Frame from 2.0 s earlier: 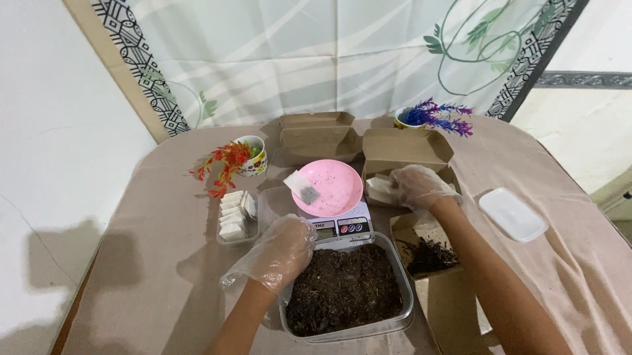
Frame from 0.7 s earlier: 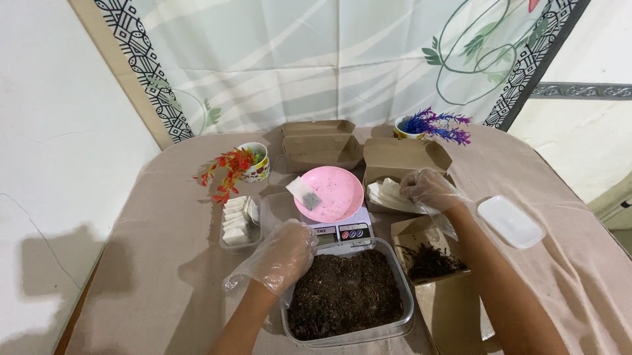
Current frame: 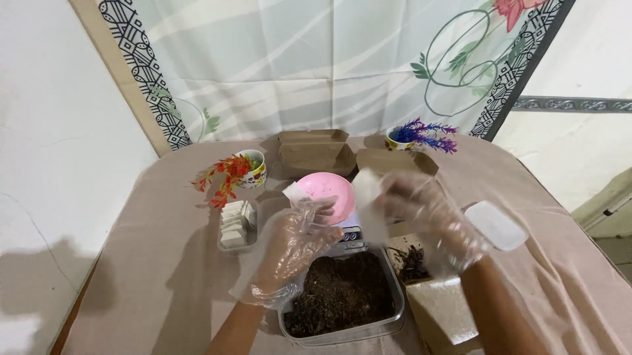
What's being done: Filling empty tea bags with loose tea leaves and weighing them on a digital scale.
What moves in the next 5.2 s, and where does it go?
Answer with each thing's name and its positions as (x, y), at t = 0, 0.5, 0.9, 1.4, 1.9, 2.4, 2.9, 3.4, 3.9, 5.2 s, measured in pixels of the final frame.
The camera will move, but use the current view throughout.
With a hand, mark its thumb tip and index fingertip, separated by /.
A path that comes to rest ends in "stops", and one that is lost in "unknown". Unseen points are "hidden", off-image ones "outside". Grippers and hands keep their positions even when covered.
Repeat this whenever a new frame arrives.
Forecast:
white paper tea bag: (369, 202) (334, 246) (324, 238) (319, 234) (337, 232) (339, 222) (339, 239) (340, 240) (343, 219) (344, 226)
left hand: (345, 215)/(335, 221) (328, 214)/(321, 229) (307, 199)/(304, 204) (306, 210)/(306, 204) (336, 213)/(339, 217) (320, 231)/(330, 217) (347, 230)/(342, 232) (339, 227)/(336, 222) (348, 227)/(348, 223) (346, 222)/(345, 233)
right hand: (372, 196)/(374, 203) (327, 251)/(333, 244) (350, 247)/(346, 237) (335, 254)/(314, 231) (340, 226)/(344, 221) (333, 230)/(342, 225) (339, 229)/(347, 215) (352, 235)/(348, 235) (346, 225)/(345, 224) (342, 235)/(345, 227)

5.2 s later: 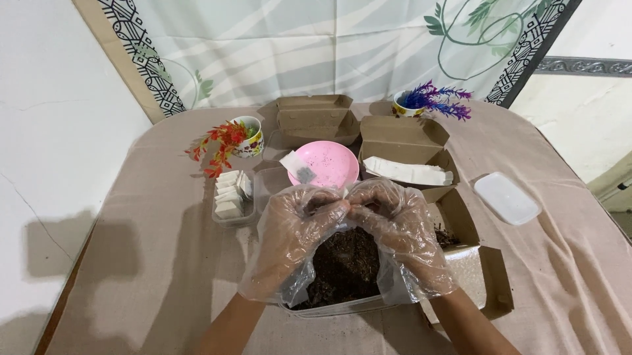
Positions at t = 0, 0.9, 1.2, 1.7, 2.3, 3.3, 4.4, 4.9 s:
white paper tea bag: (345, 199) (344, 198) (346, 197) (345, 195) (347, 203) (345, 211) (355, 195) (337, 185)
left hand: (346, 196)/(345, 208) (349, 199)/(348, 206) (347, 202)/(345, 209) (345, 201)/(344, 209) (341, 200)/(335, 211) (343, 199)/(339, 207) (314, 213)/(333, 191) (297, 212)/(320, 185)
right hand: (342, 209)/(345, 200) (344, 205)/(344, 195) (335, 214)/(342, 197) (348, 203)/(345, 198) (350, 200)/(353, 200) (396, 203)/(359, 202) (368, 201)/(367, 209) (387, 203)/(389, 220)

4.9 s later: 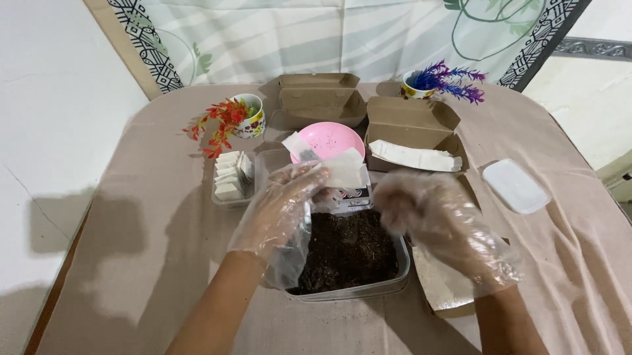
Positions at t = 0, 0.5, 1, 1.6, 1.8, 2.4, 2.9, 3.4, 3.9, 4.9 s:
white paper tea bag: (342, 171) (336, 170) (339, 173) (339, 173) (333, 176) (343, 207) (343, 209) (345, 212) (327, 196) (332, 201)
left hand: (299, 197)/(325, 170) (320, 169)/(324, 169) (317, 192)/(325, 178) (307, 180)/(308, 164) (302, 193)/(301, 167) (291, 243)/(323, 212) (313, 234)/(328, 216) (319, 218)/(330, 217) (316, 201)/(324, 200) (306, 200)/(308, 205)
right hand: (396, 190)/(398, 209) (367, 235)/(364, 239) (355, 246)/(352, 241) (352, 248)/(346, 243) (350, 246)/(345, 243) (366, 213)/(363, 208) (363, 219)/(353, 215) (374, 216)/(357, 213) (363, 243)/(353, 242) (364, 217)/(360, 216)

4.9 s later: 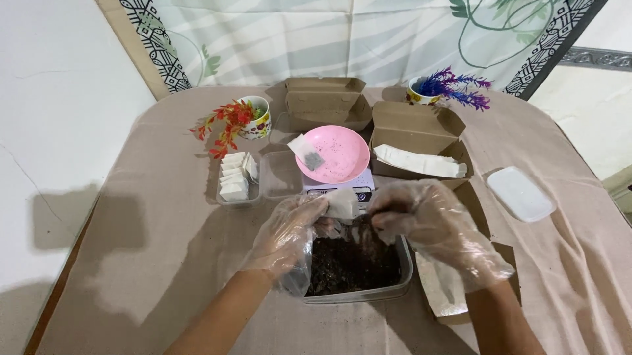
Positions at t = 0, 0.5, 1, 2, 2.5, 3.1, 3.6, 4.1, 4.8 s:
white paper tea bag: (340, 204) (348, 211) (350, 213) (358, 216) (359, 209) (351, 211) (339, 212) (353, 219) (346, 194)
left hand: (314, 203)/(316, 208) (327, 210)/(329, 216) (343, 208)/(341, 213) (344, 220)/(353, 222) (346, 226)/(359, 218) (345, 213)/(342, 224) (337, 200)/(331, 212) (347, 217)/(343, 217) (332, 209)/(323, 198)
right hand: (372, 221)/(368, 219) (380, 214)/(374, 220) (375, 217)/(367, 216) (369, 213)/(371, 214) (357, 222)/(352, 213) (346, 230)/(344, 222) (360, 234)/(344, 235) (349, 240)/(337, 229) (344, 203)/(346, 200)

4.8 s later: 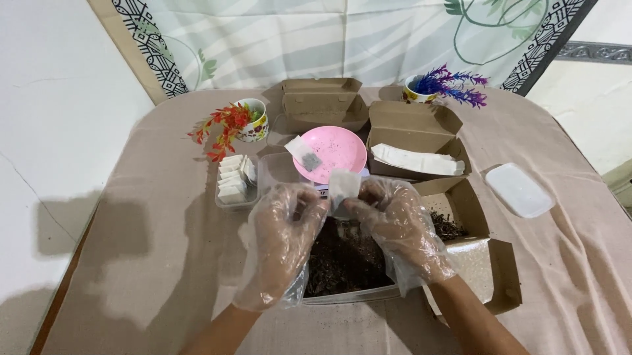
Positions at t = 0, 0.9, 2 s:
white paper tea bag: (343, 192) (324, 191) (321, 197)
left hand: (329, 208)/(319, 198) (325, 195)/(311, 193) (338, 206)/(326, 186)
right hand: (341, 202)/(342, 199) (339, 195)/(340, 195) (340, 214)/(330, 186)

